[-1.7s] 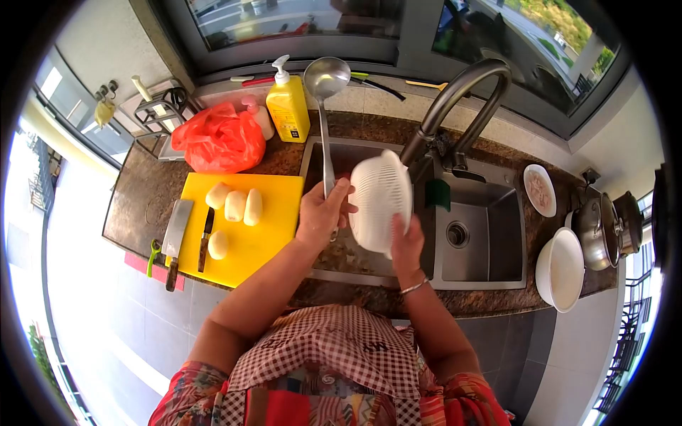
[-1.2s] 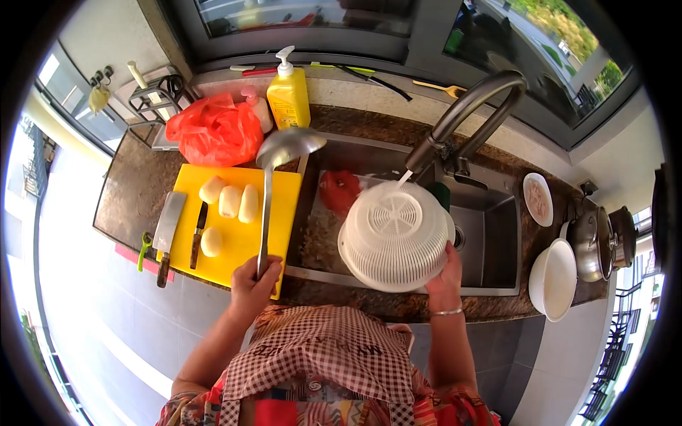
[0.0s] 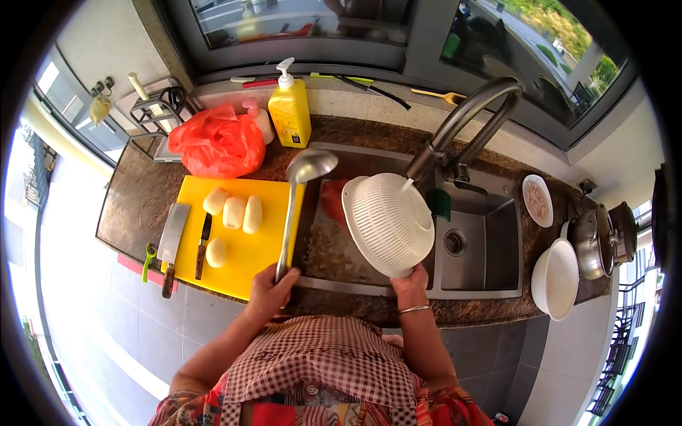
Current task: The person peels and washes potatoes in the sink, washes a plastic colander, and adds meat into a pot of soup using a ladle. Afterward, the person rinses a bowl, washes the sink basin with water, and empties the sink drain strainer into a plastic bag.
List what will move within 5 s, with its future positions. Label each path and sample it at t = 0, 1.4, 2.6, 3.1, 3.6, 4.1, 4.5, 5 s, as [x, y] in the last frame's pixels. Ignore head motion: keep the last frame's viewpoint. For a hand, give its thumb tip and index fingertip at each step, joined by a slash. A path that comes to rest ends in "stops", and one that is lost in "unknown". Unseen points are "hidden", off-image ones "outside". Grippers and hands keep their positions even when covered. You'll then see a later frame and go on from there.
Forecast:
steel ladle: [292, 208] [321, 139] [274, 144] [247, 151] [60, 184] [122, 166] [149, 170] [191, 222]
white plastic colander: [388, 224] [378, 217] [355, 213] [316, 227] [113, 231] [108, 222] [140, 207] [140, 207]
left hand: [296, 275]/[295, 275] [358, 196]/[345, 192] [335, 215]/[319, 215] [308, 232]/[292, 233] [108, 228]/[95, 234] [120, 202]/[121, 205] [140, 201]/[134, 192] [203, 272]/[197, 278]
right hand: [415, 254]/[407, 239] [416, 192]/[401, 193] [442, 202]/[455, 197] [468, 183]/[464, 181] [369, 255]/[375, 248] [318, 271]/[323, 260] [318, 285]/[325, 276] [331, 323]/[334, 311]

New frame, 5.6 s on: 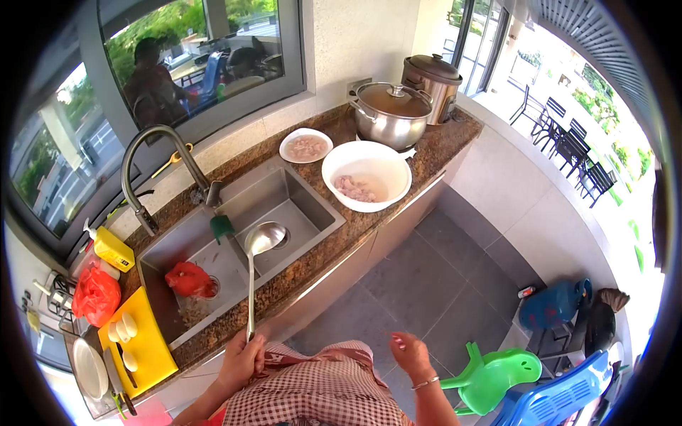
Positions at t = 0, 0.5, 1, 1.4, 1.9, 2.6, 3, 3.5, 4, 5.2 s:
steel ladle: [252, 277] [272, 223] [281, 173] [275, 189] [328, 177] [312, 195] [303, 207] [284, 194] [278, 208] [288, 225]
large white bowl: [367, 176] [367, 176] [365, 178] [362, 190] [362, 185] [336, 172] [316, 174] [308, 176] [307, 181] [297, 190]
pile of raw meat pieces: [355, 189] [355, 189] [356, 183] [369, 193] [371, 185] [346, 167] [327, 165] [318, 169] [318, 172] [300, 186]
left hand: [258, 336]/[259, 347] [285, 255]/[287, 266] [292, 203]/[293, 212] [293, 218]/[296, 226] [315, 205]/[309, 198] [303, 229]/[299, 213] [303, 248]/[295, 225] [278, 237]/[272, 217] [265, 246]/[266, 225] [294, 264]/[282, 246]
right hand: [394, 342]/[394, 335] [408, 255]/[407, 252] [365, 195]/[359, 201] [398, 188]/[392, 196] [389, 190]/[381, 199] [364, 175]/[358, 177] [343, 176]/[339, 173] [334, 178]/[329, 176] [337, 182]/[329, 180] [326, 187]/[320, 186]

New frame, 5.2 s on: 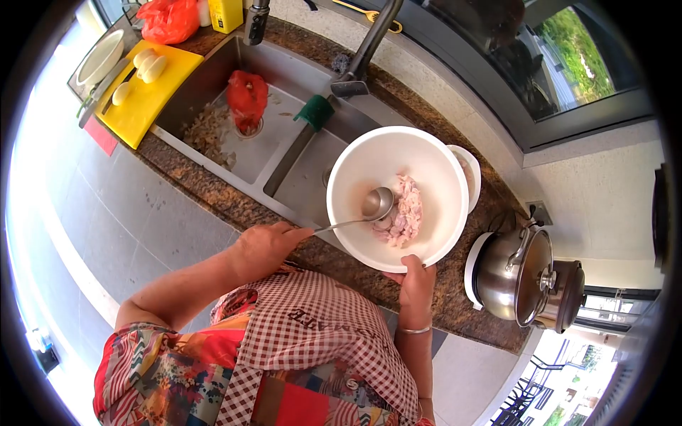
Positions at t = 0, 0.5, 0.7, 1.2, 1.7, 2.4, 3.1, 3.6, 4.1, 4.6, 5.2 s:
steel ladle: [339, 225] [353, 232] [369, 236] [456, 275] [560, 305] [556, 310] [566, 217] [453, 232] [444, 230] [459, 256] [450, 274]
large white bowl: [397, 199] [405, 200] [413, 202] [433, 286] [434, 366] [444, 385] [533, 378] [572, 298] [572, 286] [580, 308] [513, 381]
glass pot lid: [536, 277] [536, 277] [536, 277] [536, 277] [536, 286] [537, 286] [528, 222] [423, 240] [418, 242] [434, 257] [434, 265]
pile of raw meat pieces: [401, 212] [416, 215] [421, 218] [395, 288] [406, 359] [420, 378] [521, 377] [559, 299] [541, 293] [535, 297] [535, 297]
left hand: [290, 255]/[307, 229] [300, 256]/[321, 236] [308, 257]/[324, 239] [431, 245]/[440, 241] [550, 289]/[554, 267] [553, 289]/[555, 272] [552, 209]/[549, 184] [431, 229]/[422, 207] [419, 229]/[415, 209] [438, 254]/[432, 233] [434, 264]/[434, 243]
right hand: [408, 257]/[409, 239] [409, 258]/[412, 240] [413, 261]/[413, 244] [419, 341]/[416, 323] [406, 398]/[406, 386] [417, 409]/[418, 399] [507, 409]/[506, 400] [563, 336]/[575, 329] [561, 323]/[587, 315] [558, 342]/[559, 335] [482, 403]/[482, 394]

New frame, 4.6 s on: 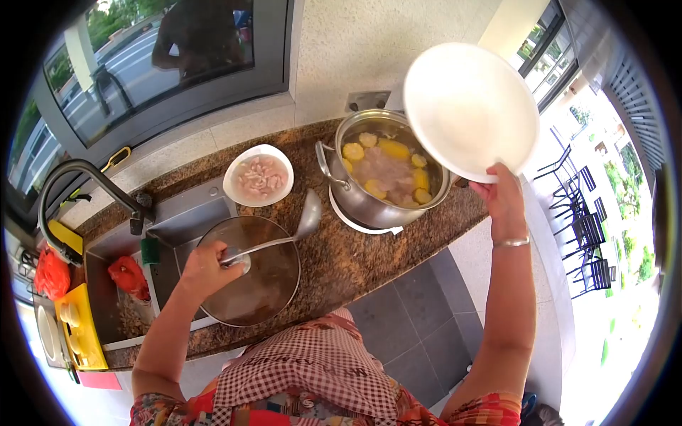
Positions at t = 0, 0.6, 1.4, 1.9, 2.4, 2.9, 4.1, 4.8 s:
steel ladle: [272, 243] [316, 248] [374, 191] [379, 153] [361, 127] [366, 166] [311, 246] [321, 259]
large white bowl: [471, 112] [499, 249] [472, 279] [462, 287] [458, 286] [453, 285] [441, 293] [442, 305]
glass pot lid: [246, 271] [286, 261] [303, 256] [303, 256] [303, 256] [303, 256] [279, 258] [279, 263]
left hand: [242, 266]/[228, 257] [284, 261]/[269, 248] [310, 205]/[307, 190] [373, 155]/[370, 150] [326, 120]/[319, 116] [357, 161]/[354, 156] [280, 269]/[264, 247] [283, 268]/[268, 255]
right hand: [492, 167]/[489, 158] [488, 306]/[481, 295] [461, 322]/[455, 314] [451, 327]/[448, 320] [449, 325]/[445, 319] [445, 325]/[441, 318] [432, 336]/[431, 330] [431, 345]/[428, 339]

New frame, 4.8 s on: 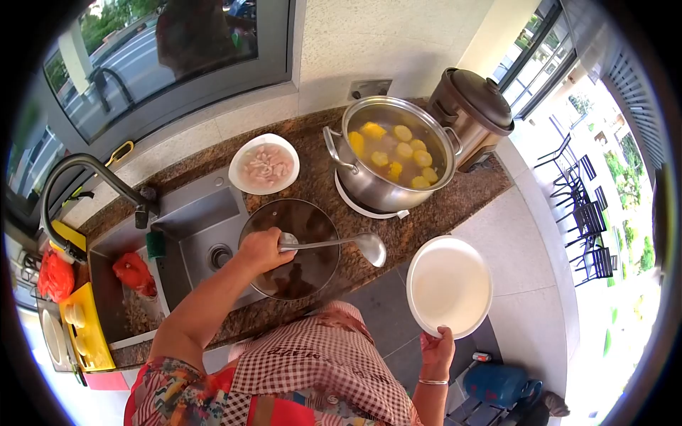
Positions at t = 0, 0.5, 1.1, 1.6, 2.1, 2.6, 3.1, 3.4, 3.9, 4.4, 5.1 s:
steel ladle: [330, 243] [283, 141] [466, 106] [454, 119] [455, 120] [241, 200] [203, 320] [166, 368] [132, 383] [107, 355] [107, 350]
large white bowl: [450, 288] [452, 287] [467, 320] [469, 317] [468, 294] [416, 274] [288, 276] [197, 303] [157, 292] [139, 291] [119, 293]
glass pot lid: [289, 248] [260, 204] [411, 136] [407, 143] [400, 140] stops
left hand: [293, 253]/[277, 241] [239, 178]/[221, 171] [432, 116]/[403, 107] [424, 127]/[401, 118] [429, 129]/[405, 101] [283, 251]/[285, 254] [211, 369]/[215, 369] [180, 408]/[181, 407] [146, 399]/[147, 398] [110, 362]/[115, 365] [117, 365]/[109, 362]
right hand: [441, 328]/[438, 322] [443, 327]/[440, 322] [452, 354]/[449, 348] [454, 351]/[453, 346] [459, 337]/[455, 328] [442, 320]/[434, 301] [329, 333]/[326, 321] [246, 346]/[241, 340] [194, 318]/[195, 309] [168, 314]/[170, 306] [142, 314]/[143, 312]

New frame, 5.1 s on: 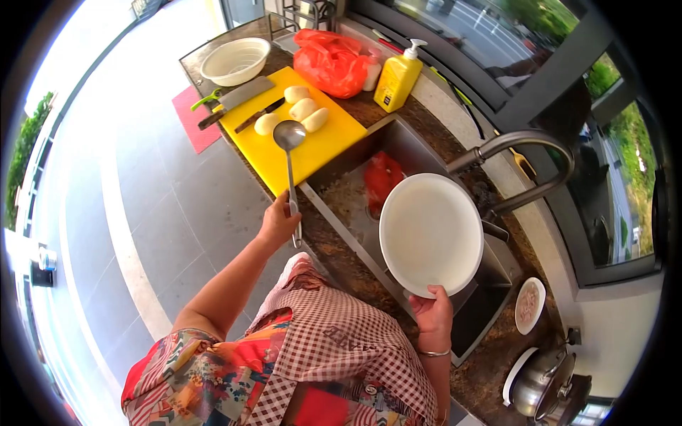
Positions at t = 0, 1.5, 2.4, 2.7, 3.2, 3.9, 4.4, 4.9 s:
large white bowl: [430, 235] [412, 211] [416, 206] [425, 209] [401, 219] [405, 221] [403, 211] [403, 221]
left hand: [298, 214]/[288, 194] [380, 234]/[380, 228] [375, 223]/[380, 220] [389, 210]/[390, 189] [399, 210]/[396, 217] [433, 218]/[433, 216] [419, 238]/[415, 238] [413, 201]/[419, 198]
right hand: [432, 286]/[426, 278] [481, 250]/[490, 244] [457, 261]/[431, 255] [427, 253]/[418, 246] [412, 261]/[403, 258] [419, 264]/[412, 256] [417, 257]/[409, 252] [420, 264]/[412, 256]

